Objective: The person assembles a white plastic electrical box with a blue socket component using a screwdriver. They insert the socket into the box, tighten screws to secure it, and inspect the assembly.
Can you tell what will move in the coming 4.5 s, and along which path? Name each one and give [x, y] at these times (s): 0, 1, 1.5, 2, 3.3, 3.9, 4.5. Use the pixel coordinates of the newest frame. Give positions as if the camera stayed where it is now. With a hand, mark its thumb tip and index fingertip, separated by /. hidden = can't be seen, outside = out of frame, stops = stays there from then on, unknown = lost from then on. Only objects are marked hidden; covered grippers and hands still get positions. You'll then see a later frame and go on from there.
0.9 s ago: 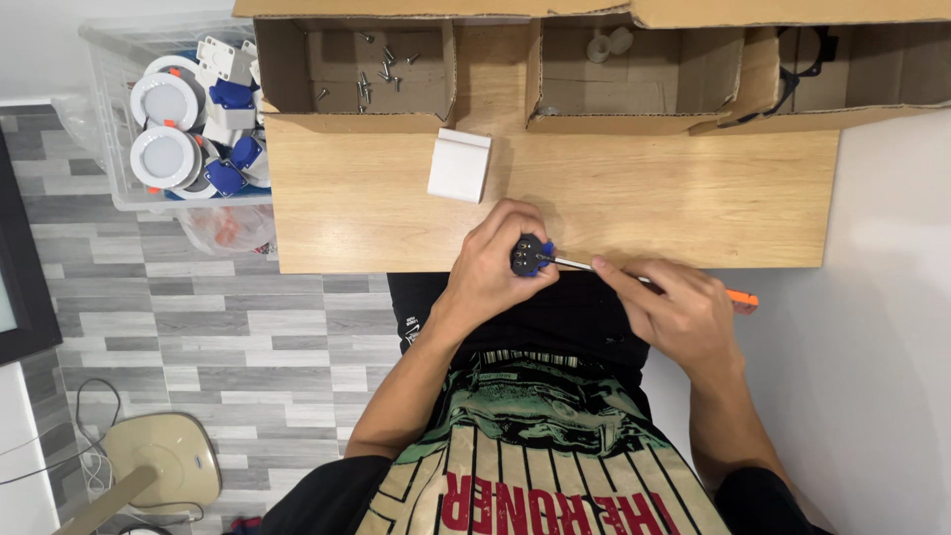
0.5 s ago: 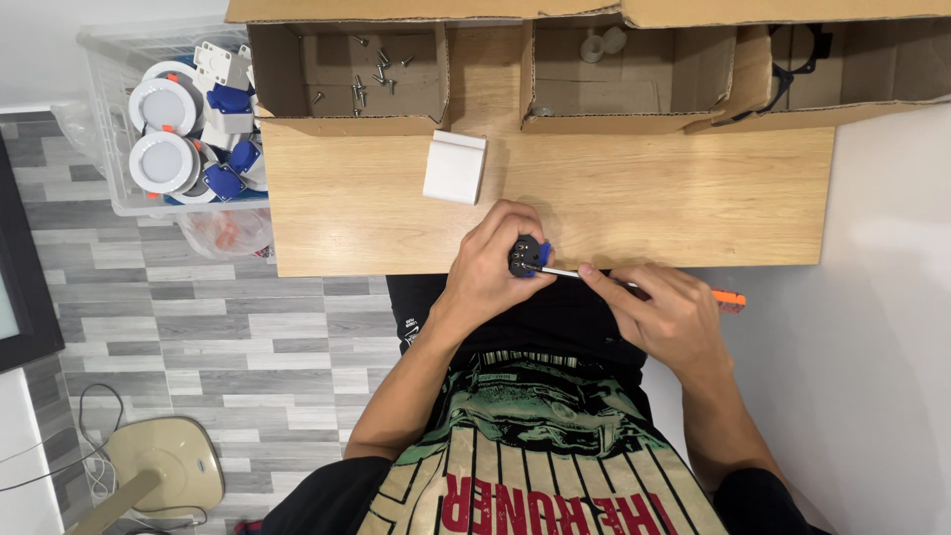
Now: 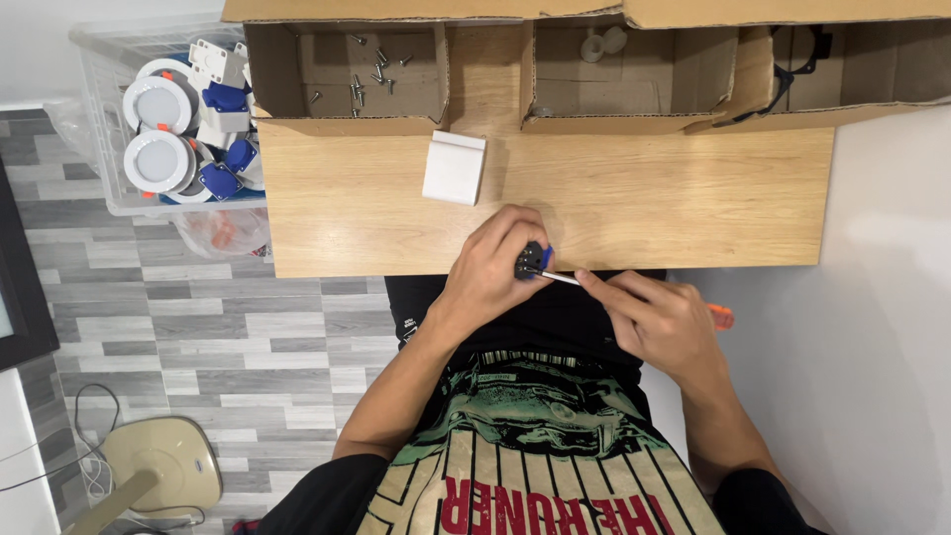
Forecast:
blue and black socket with hinged lid: [533, 262] [525, 285] [532, 279] [549, 286] [540, 284] [537, 281] [542, 267]
orange-handled screwdriver: [636, 296] [685, 210] stops
left hand: [552, 251]/[543, 247] [544, 309]/[533, 266] [502, 257]/[551, 245] [514, 262]/[551, 270] [511, 252]/[538, 258] [503, 259]/[543, 254] [571, 293]/[534, 224]
right hand: [613, 288]/[580, 283] [665, 204]/[633, 200] [539, 305]/[561, 252] [569, 306]/[562, 257] [539, 324]/[562, 248] [531, 311]/[557, 246] [590, 280]/[581, 236]

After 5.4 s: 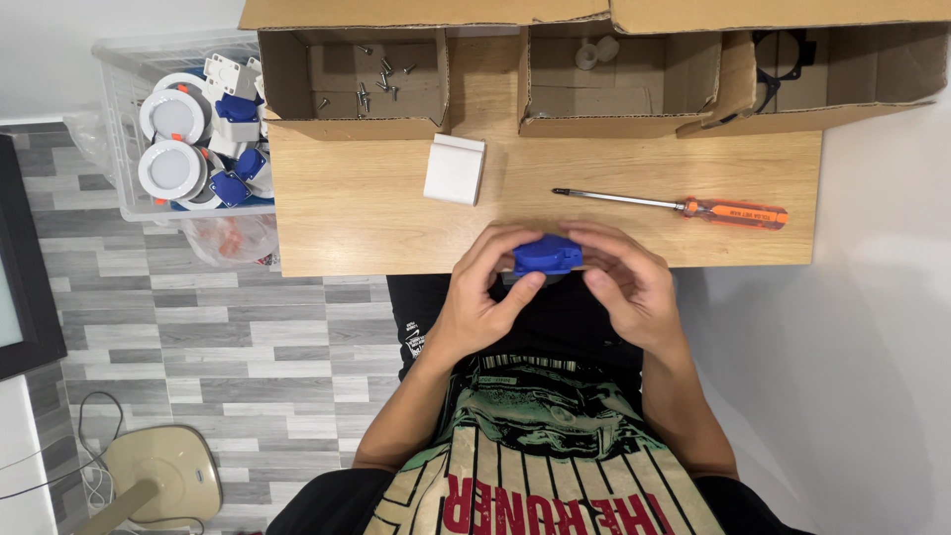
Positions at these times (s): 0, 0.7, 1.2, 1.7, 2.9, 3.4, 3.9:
blue and black socket with hinged lid: [545, 257] [549, 255] [553, 256] [558, 256] [548, 271] [468, 96] hidden
left hand: [541, 272]/[540, 230] [552, 292]/[524, 217] [545, 284]/[535, 231] [551, 288]/[538, 260] [563, 293]/[552, 240] [497, 137]/[437, 74] unknown
right hand: [581, 267]/[571, 230] [578, 269]/[583, 232] [593, 270]/[589, 222] [568, 284]/[582, 216] [560, 282]/[579, 254] [536, 276]/[542, 244] [459, 222]/[481, 144]

